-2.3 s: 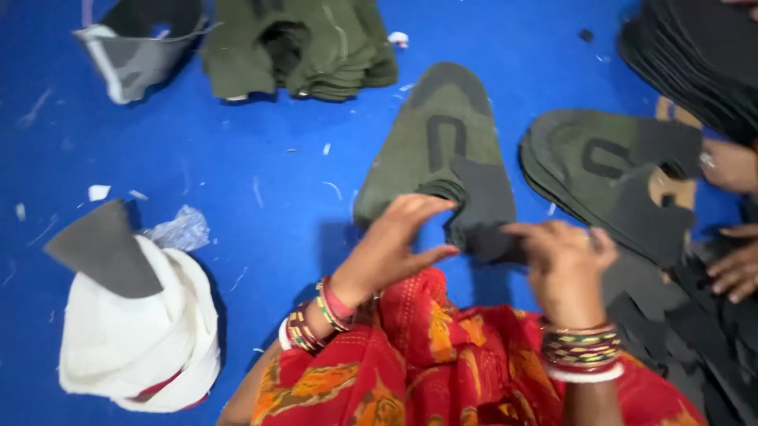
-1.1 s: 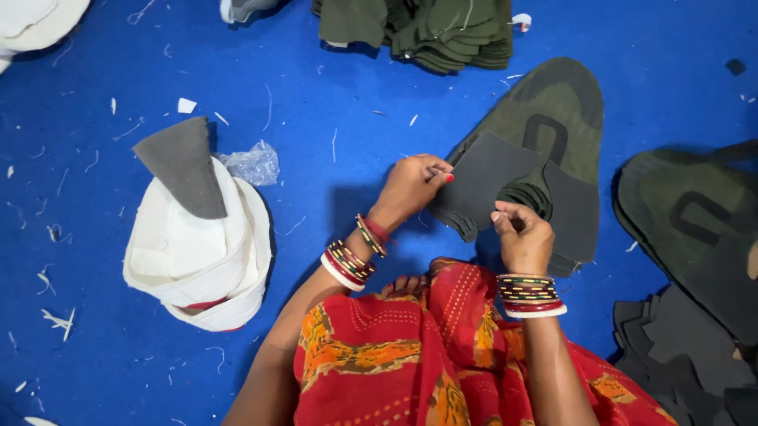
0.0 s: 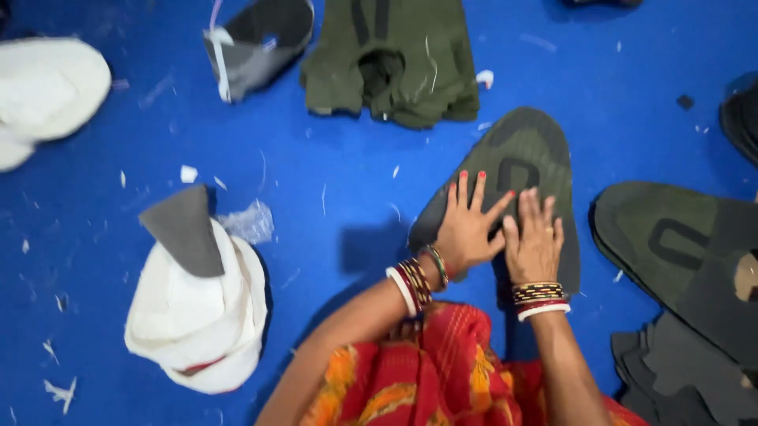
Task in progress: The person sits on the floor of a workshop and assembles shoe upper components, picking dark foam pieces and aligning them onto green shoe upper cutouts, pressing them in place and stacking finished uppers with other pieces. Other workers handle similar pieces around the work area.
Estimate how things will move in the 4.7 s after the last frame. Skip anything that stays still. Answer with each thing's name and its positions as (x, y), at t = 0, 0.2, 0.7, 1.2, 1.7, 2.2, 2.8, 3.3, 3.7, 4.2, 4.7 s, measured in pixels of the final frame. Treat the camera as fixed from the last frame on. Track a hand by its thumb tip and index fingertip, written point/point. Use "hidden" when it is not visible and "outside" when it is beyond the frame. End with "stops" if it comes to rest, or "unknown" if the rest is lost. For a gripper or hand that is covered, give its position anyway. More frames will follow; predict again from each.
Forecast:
dark grey foam piece: (441, 220) (436, 212) (465, 196) stops
left hand: (508, 234)/(514, 192) (502, 238)/(508, 194) (487, 260)/(490, 207) (510, 250)/(509, 195) (506, 239)/(518, 188) (471, 250)/(471, 199) (449, 243)/(450, 216) (441, 244)/(448, 217) stops
right hand: (513, 215)/(534, 188) (505, 220)/(523, 192) (583, 152)/(559, 146) (606, 127)/(656, 77) (510, 215)/(535, 183) (521, 224)/(537, 197) (514, 223)/(531, 198) stops

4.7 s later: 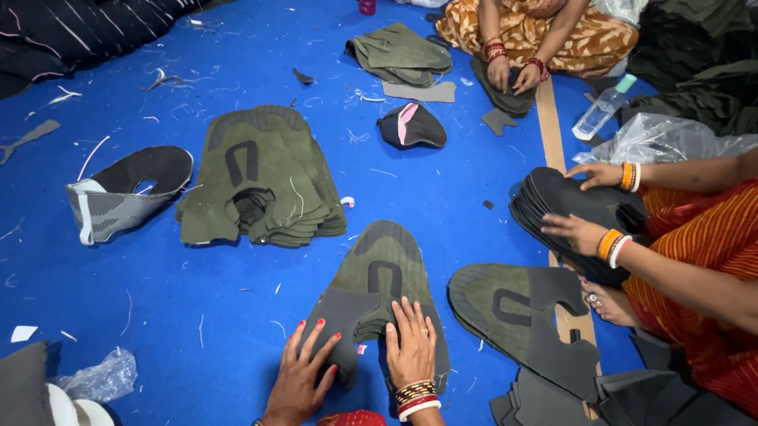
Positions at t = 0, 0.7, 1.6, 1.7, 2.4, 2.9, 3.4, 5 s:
bundle of green shoe uppers: (506, 91) (506, 91) (506, 91) (506, 91) (506, 91) (506, 91) (491, 91) (306, 309)
right hand: (391, 325)/(396, 303) (391, 326)/(395, 303) (458, 251)/(450, 248) (461, 243)/(452, 240) (455, 184)/(445, 203) (492, 131)/(483, 160) (496, 144)/(490, 143) unknown

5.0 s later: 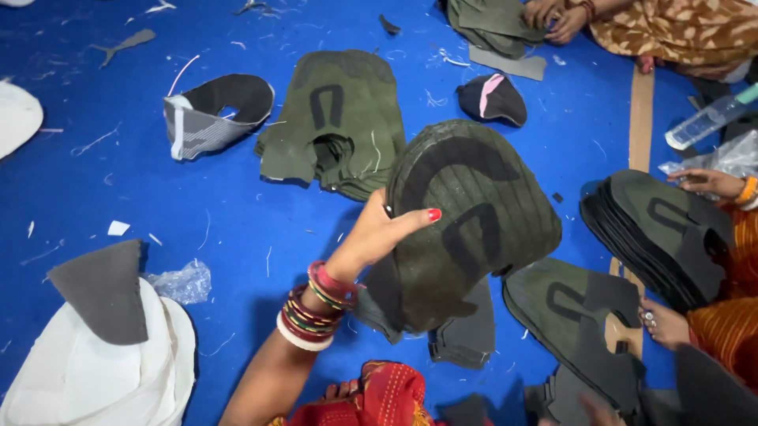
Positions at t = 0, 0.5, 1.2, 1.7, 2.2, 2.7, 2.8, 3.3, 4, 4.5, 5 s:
bundle of green shoe uppers: (468, 219) (519, 255) (421, 245) (230, 252) (233, 257) stops
green shoe upper: hidden hidden (510, 265) (538, 275) (567, 285) (436, 310) (431, 300) (437, 274) (434, 264) stops
dark grey foam piece: (464, 412) (464, 412) (464, 412) (464, 412) (464, 412) (464, 412) (464, 412) (464, 412) outside (447, 326) (394, 291)
left hand: (434, 215)/(441, 187) (497, 310)/(505, 238) (412, 267)/(411, 229) (183, 248)/(137, 220) (491, 345)/(515, 310) (402, 265)/(411, 285) (401, 264)/(407, 256) (415, 275)/(405, 234) (343, 307)/(356, 285) (356, 308)/(358, 291) (366, 292)/(363, 283)

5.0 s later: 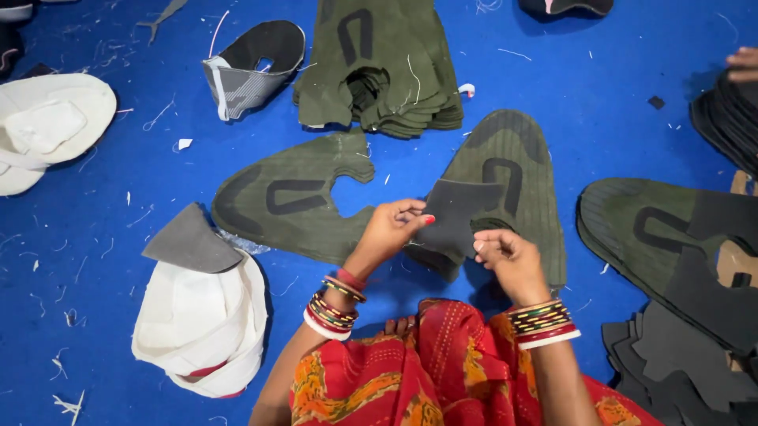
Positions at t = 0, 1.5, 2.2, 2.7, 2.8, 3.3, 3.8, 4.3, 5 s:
dark grey foam piece: (455, 217) (437, 227) (452, 229) stops
dark grey foam piece: hidden hidden hidden outside outside (616, 229) (594, 236) stops
left hand: (430, 220)/(428, 211) (499, 251)/(502, 199) (454, 241)/(441, 199) (424, 229)/(428, 216) (460, 246)/(465, 235) (548, 270)/(548, 245) (529, 283)/(531, 247) (528, 281)/(528, 266) (525, 279)/(525, 265)
right hand: (480, 245)/(479, 236) (600, 321)/(601, 321) (638, 312)/(688, 327) (731, 379)/(746, 360) (733, 382)/outside (605, 274)/(615, 260) (580, 279)/(590, 269) (573, 277)/(581, 266) (569, 270)/(585, 257)

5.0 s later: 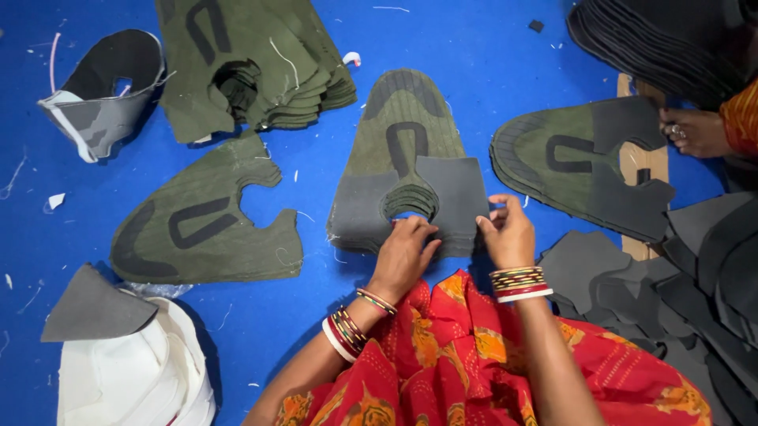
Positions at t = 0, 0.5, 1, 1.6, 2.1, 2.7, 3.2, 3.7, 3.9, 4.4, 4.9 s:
bundle of green shoe uppers: (204, 221) (204, 221) (206, 234) (195, 241) (220, 249) (228, 249) (212, 280) (208, 294) stops
dark grey foam piece: (452, 198) (423, 205) (375, 291) (375, 291) (375, 291) (375, 291) (375, 291) (375, 291) (375, 291) hidden hidden
green shoe upper: hidden hidden hidden hidden hidden (228, 231) (394, 160) (479, 146) (547, 135) (436, 201) (423, 161)
left hand: (436, 243)/(433, 228) (426, 255)/(432, 233) (154, 240)/(93, 248) (86, 266)/(80, 259) (125, 303)/(137, 274) (146, 299)/(127, 273) (55, 374)/(66, 343) (41, 323)/outside (313, 313)/(250, 213) (402, 222)/(406, 177) (390, 181)/(365, 135)
right hand: (477, 218)/(488, 201) (413, 193)/(418, 155) (434, 246)/(453, 209) (226, 284)/(223, 266) (203, 278)/(198, 254) (226, 263)/(224, 262) (499, 138)/(483, 141) unknown

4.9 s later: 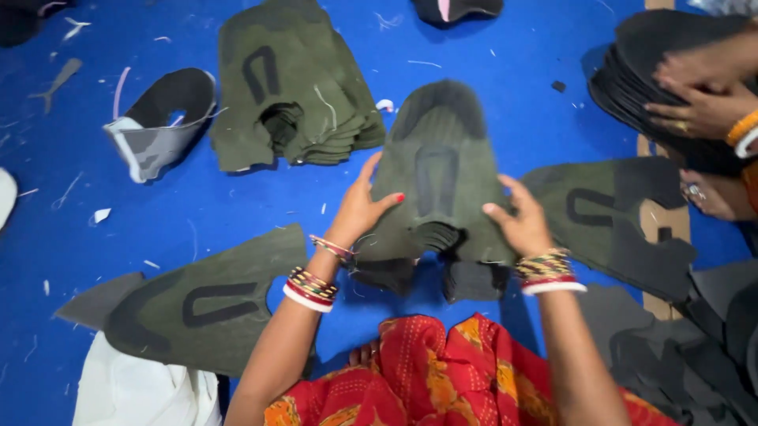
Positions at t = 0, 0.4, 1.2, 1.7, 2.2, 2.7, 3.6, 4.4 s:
dark grey foam piece: hidden hidden (606, 307) (513, 240) (476, 232) (470, 233) (484, 248) (485, 247)
left hand: (402, 198)/(382, 154) (391, 195)/(395, 173) (434, 280)/(435, 256) (449, 281)/(446, 243) (450, 277)/(441, 236) (449, 276)/(448, 258) (442, 283)/(445, 267) (395, 260)/(397, 245)
right hand: (486, 208)/(503, 178) (572, 259)/(575, 260) (578, 319)/(609, 314) (544, 265)/(552, 252) (504, 247)/(508, 236) (501, 246)/(507, 232) (442, 228)/(462, 192) (579, 302)/(583, 292)

